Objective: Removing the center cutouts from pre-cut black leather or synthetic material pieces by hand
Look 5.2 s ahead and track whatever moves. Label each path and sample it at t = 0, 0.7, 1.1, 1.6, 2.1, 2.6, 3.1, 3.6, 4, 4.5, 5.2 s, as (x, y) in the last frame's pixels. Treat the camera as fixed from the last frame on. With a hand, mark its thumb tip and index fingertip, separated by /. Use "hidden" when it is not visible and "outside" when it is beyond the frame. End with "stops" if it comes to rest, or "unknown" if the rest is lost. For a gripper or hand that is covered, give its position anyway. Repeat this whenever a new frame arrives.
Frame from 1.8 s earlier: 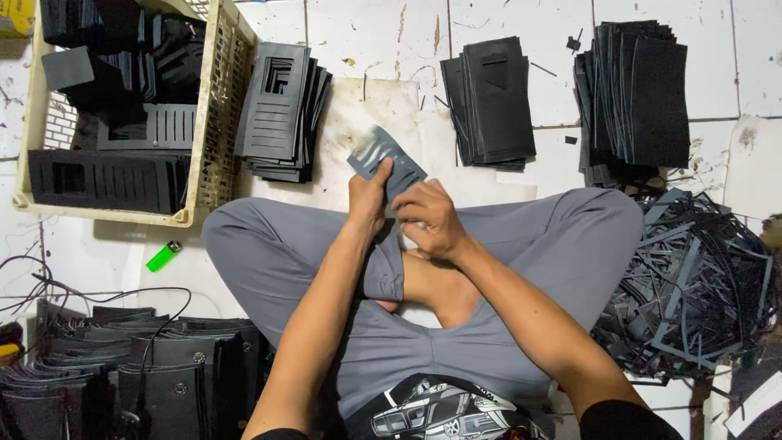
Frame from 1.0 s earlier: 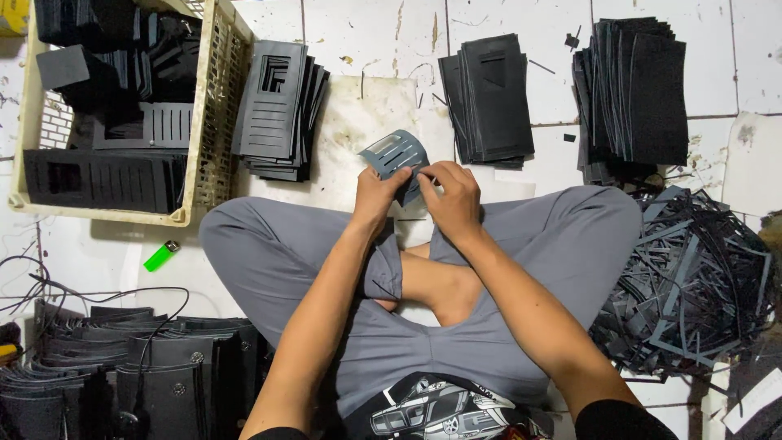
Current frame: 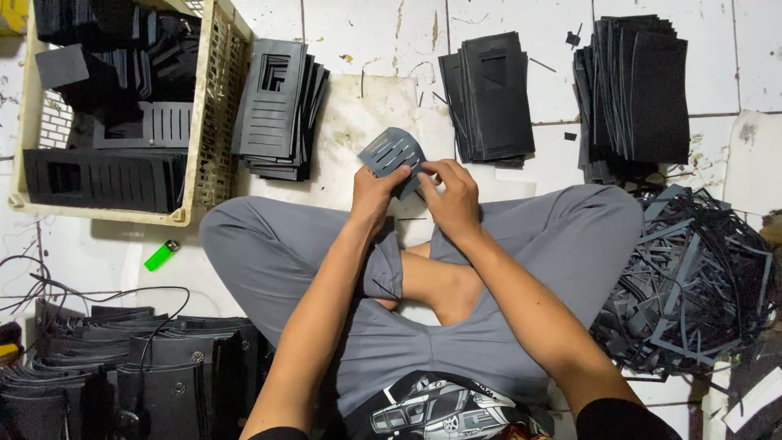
black leather panel with window and slots: (395, 158) (384, 150) (373, 146) (395, 143) (407, 162) (407, 166) (320, 116) (275, 104) stops
left hand: (411, 169)/(398, 160) (374, 144)/(372, 149) (340, 144)/(348, 148) (373, 157)/(376, 130) (417, 162)/(424, 172) (408, 181)/(409, 162) (290, 124)/(286, 105) (246, 122)/(247, 106) (381, 147)/(387, 137) (411, 165)/(421, 160) (410, 167)/(420, 162)
right hand: (419, 177)/(422, 167) (426, 206)/(424, 196) (375, 285)/(381, 282) (445, 173)/(439, 166) (416, 179)/(410, 157) (429, 176)/(431, 162) (348, 136)/(355, 115) (385, 169)/(381, 161) (504, 143)/(534, 132) (501, 142)/(530, 131) (515, 129)/(530, 125)

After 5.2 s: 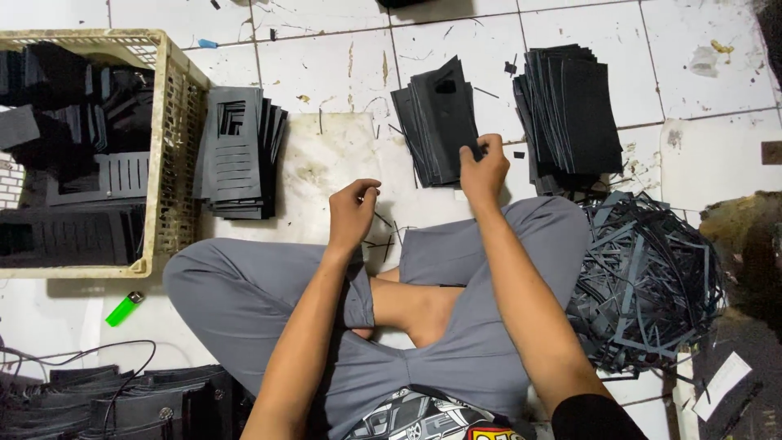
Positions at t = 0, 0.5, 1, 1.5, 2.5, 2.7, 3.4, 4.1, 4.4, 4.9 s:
black leather panel with window and slots: (447, 115) (375, 172) (373, 174) (381, 175) (367, 177) (369, 178) (369, 172) (372, 171) (378, 173) (369, 174)
left hand: (370, 191)/(379, 185) (354, 167)/(369, 161) (364, 177)/(369, 172) (373, 176)/(379, 184) (374, 182)/(378, 185) (381, 183)/(383, 187) (367, 179)/(372, 182) (357, 178)/(364, 165) (359, 179)/(364, 164) (352, 177)/(360, 166)
right hand: (464, 149)/(477, 145) (399, 201)/(406, 178) (394, 195)/(393, 188) (398, 188)/(394, 183) (385, 198)/(381, 179) (382, 195)/(384, 182) (397, 177)/(391, 178) (401, 181)/(397, 165) (402, 179)/(400, 175) (457, 147)/(463, 135)

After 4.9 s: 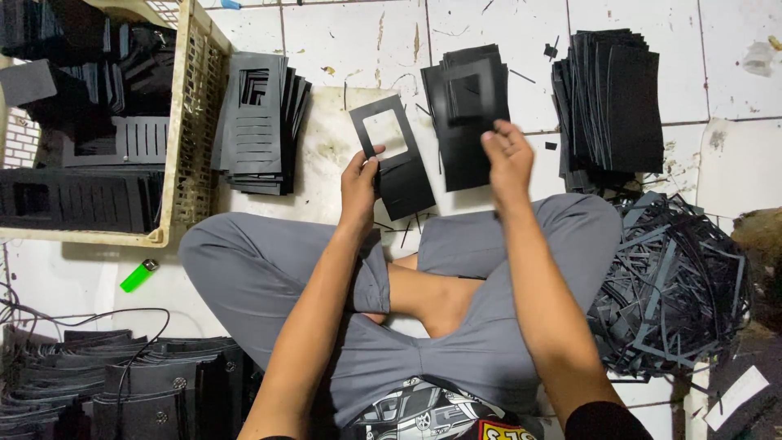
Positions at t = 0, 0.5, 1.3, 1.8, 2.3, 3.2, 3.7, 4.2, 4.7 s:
black leather panel with window and slots: (470, 126) (482, 103) stops
left hand: (373, 160)/(382, 149) (395, 165)/(393, 149) (391, 155)/(403, 163) (394, 160)/(397, 146) (391, 162)/(393, 151) (401, 161)/(402, 164) (346, 149)/(405, 144) (381, 148)/(403, 150) (407, 175)/(402, 175)
right hand: (486, 136)/(494, 124) (429, 167)/(427, 156) (421, 167)/(418, 157) (414, 167)/(422, 145) (413, 169)/(414, 164) (423, 162)/(420, 161) (385, 199)/(385, 175) (412, 175)/(416, 161) (412, 179)/(415, 179)

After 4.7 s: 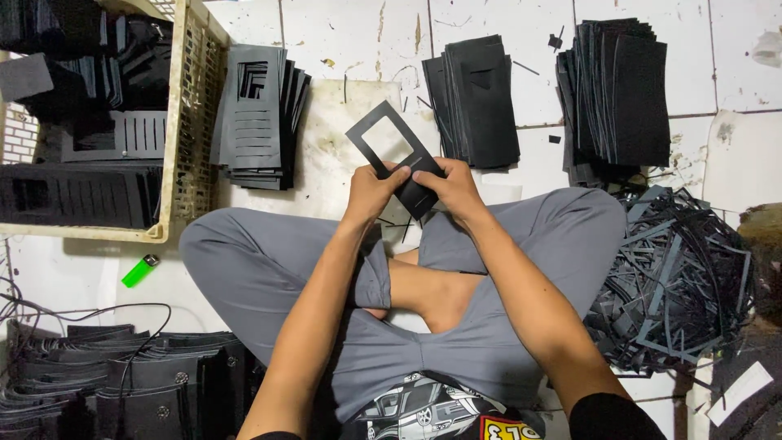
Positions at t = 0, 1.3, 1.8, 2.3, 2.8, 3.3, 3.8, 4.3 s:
right hand: (413, 176)/(416, 176) (417, 174)/(419, 171) (426, 172)/(426, 177) (423, 166)/(425, 166) (425, 172)/(425, 171) (422, 164)/(422, 162) (423, 168)/(423, 172) (418, 166)/(419, 170)

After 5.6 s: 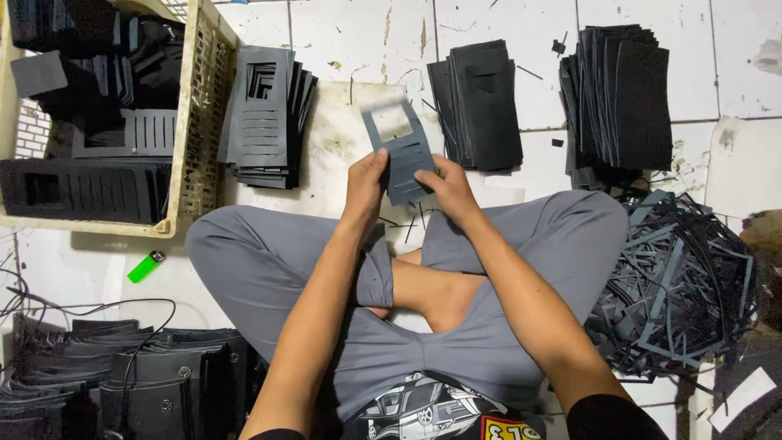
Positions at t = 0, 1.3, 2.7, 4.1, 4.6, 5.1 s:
black leather panel with window and slots: (401, 150) (407, 154) (404, 147) (395, 149) (383, 144) (386, 145)
left hand: (387, 144)/(393, 168) (397, 156)/(404, 161) (394, 163)/(401, 165) (398, 162)/(391, 149) (382, 154)/(379, 146) (387, 154)/(382, 144)
right hand: (414, 177)/(414, 171) (410, 173)/(411, 176) (394, 199)/(382, 195) (417, 173)/(422, 166) (402, 201)/(407, 205) (404, 188)/(408, 188)

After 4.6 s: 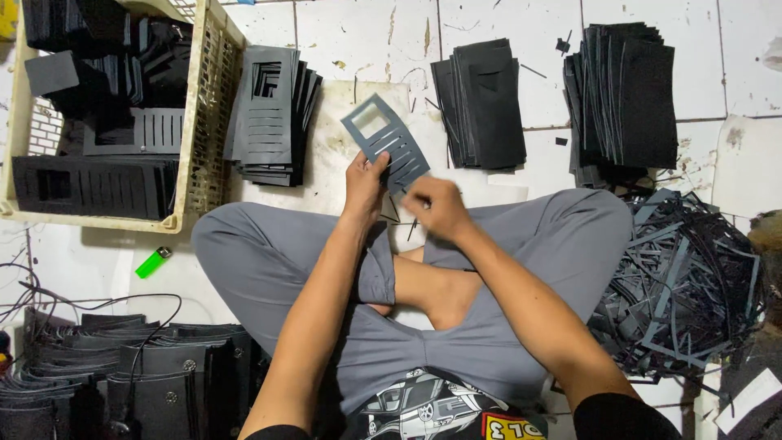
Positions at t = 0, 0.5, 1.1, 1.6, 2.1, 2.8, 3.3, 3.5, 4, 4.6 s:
black leather panel with window and slots: (386, 144) (388, 144) (421, 137) (417, 138) (326, 122) (257, 110) stops
black leather panel with window and slots: (490, 100) (490, 100) (490, 100) (490, 100) (490, 100) (490, 100) (490, 111) (489, 112) (412, 152) (414, 159)
left hand: (385, 154)/(382, 146) (389, 154)/(385, 143) (361, 147)/(429, 163) (398, 157)/(399, 151) (297, 142)/(296, 126) (284, 137)/(288, 126) (394, 169)/(401, 164) (395, 167)/(405, 164) (402, 159)/(401, 159) (417, 170)/(413, 167)
right hand: (404, 201)/(409, 204) (406, 188)/(410, 187) (424, 163)/(423, 150) (438, 160)/(428, 145) (355, 149)/(356, 130) (469, 166)/(468, 160) (493, 158)/(524, 143) (494, 148)/(502, 138) (423, 188)/(424, 171) (420, 174)/(427, 183)

